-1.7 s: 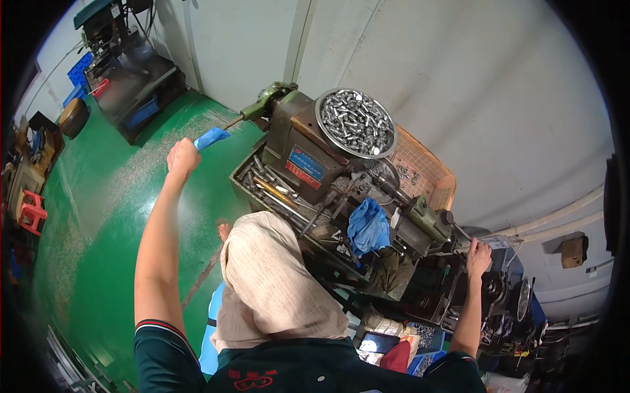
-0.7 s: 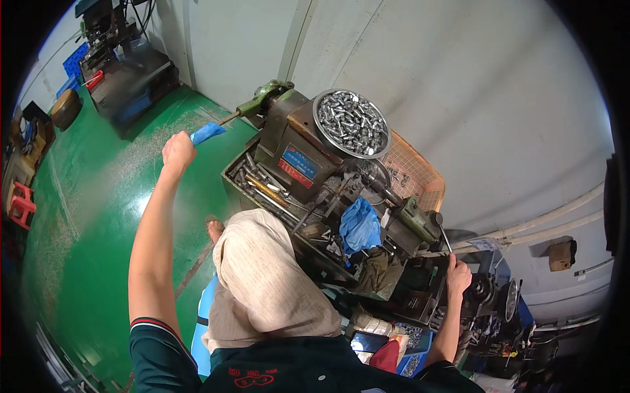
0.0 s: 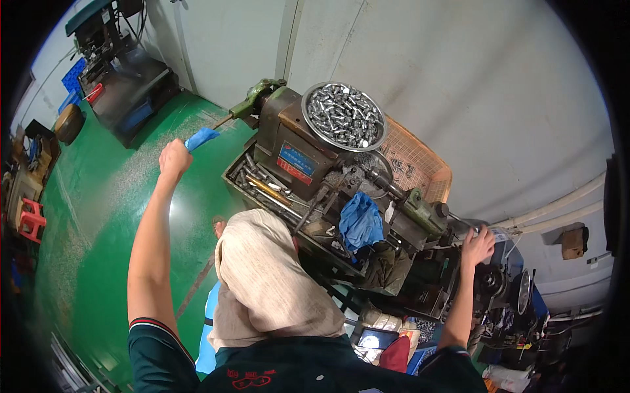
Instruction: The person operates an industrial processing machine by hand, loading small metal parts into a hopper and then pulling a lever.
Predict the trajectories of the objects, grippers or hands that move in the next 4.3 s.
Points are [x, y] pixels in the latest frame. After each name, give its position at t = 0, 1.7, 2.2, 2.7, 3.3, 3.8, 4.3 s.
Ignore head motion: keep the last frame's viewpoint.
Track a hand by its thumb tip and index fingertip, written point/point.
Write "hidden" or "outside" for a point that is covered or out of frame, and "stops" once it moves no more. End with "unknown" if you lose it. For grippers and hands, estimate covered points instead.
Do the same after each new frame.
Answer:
lever with blue-wrapped handle: [208, 133] [229, 145] [229, 145] [229, 145] [228, 145] [230, 145] [217, 136]
steel lever with black knob: [465, 222] [459, 188] stops
small metal part: hidden [361, 137] [361, 131] [410, 122] [363, 162] stops
left hand: [181, 154]/[183, 149] [211, 171]/[208, 165] [212, 172]/[209, 164] [213, 172]/[208, 165] [213, 172]/[208, 165] [214, 172]/[208, 166] [192, 160]/[192, 154]
right hand: [472, 229]/[483, 227] [364, 138]/[372, 134] [365, 133]/[366, 128] [407, 117]/[407, 113] [363, 163]/[363, 158] stops

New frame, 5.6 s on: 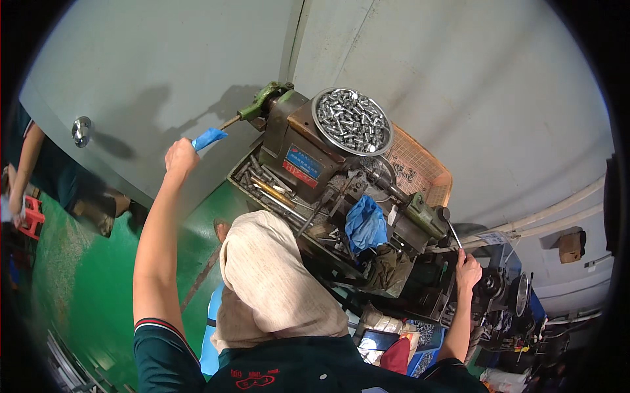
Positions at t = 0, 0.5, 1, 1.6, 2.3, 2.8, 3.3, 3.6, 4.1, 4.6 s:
lever with blue-wrapped handle: [216, 134] [215, 133] [214, 134] [215, 134] [236, 147] stops
steel lever with black knob: [456, 238] [454, 238] [455, 237] [464, 205] stops
small metal part: hidden hidden hidden hidden hidden hidden [377, 137] [378, 140] [404, 132] [367, 166]
left hand: [188, 155]/[191, 149] [189, 154]/[192, 149] [190, 155]/[192, 149] [189, 154]/[191, 149] [220, 173]/[215, 168] [217, 174]/[214, 167] unknown
right hand: [461, 249]/[466, 262] [461, 249]/[464, 262] [461, 250]/[465, 260] [382, 165]/[384, 165] [366, 165]/[366, 159] [390, 132]/[397, 128] [380, 138]/[384, 138] [381, 142]/[384, 139] [402, 136]/[403, 131] [367, 168]/[371, 163]

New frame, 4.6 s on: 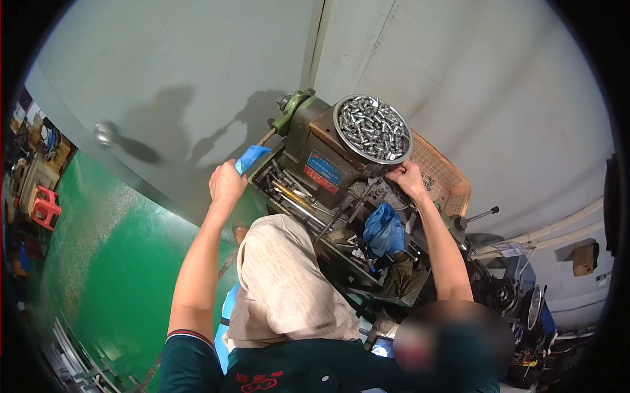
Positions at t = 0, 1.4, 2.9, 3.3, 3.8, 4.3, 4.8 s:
lever with blue-wrapped handle: [258, 150] [238, 137] [238, 136] [236, 136] [236, 135] [258, 150] [258, 149]
steel lever with black knob: [482, 215] [482, 215] [472, 247] [471, 248] [478, 203] stops
small metal part: [388, 174] hidden hidden hidden hidden [389, 172] [430, 152]
left hand: [242, 175]/[236, 168] [212, 157]/[214, 152] [212, 155]/[214, 149] [212, 156]/[213, 149] [211, 156]/[212, 150] [237, 173]/[234, 165] [237, 174]/[235, 166]
right hand: [388, 176]/[392, 171] [421, 167]/[425, 168] [478, 260]/[481, 273] [478, 260]/[481, 274] [411, 176]/[414, 172] [387, 172]/[389, 169] [428, 153]/[430, 154]

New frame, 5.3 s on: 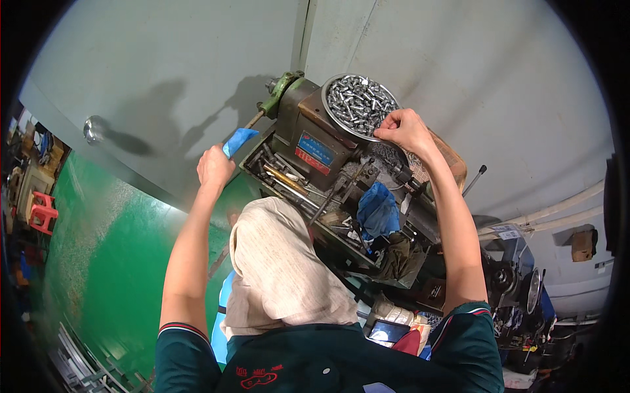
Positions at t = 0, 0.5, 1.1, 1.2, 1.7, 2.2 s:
small metal part: [376, 132] [391, 118] [392, 144] [386, 147] [376, 152] [375, 151]
right hand: [379, 133]/[388, 132] [395, 120]/[398, 121] [393, 144]/[395, 142] [386, 149]/[390, 146] [375, 154]/[381, 149] [376, 154]/[379, 148]

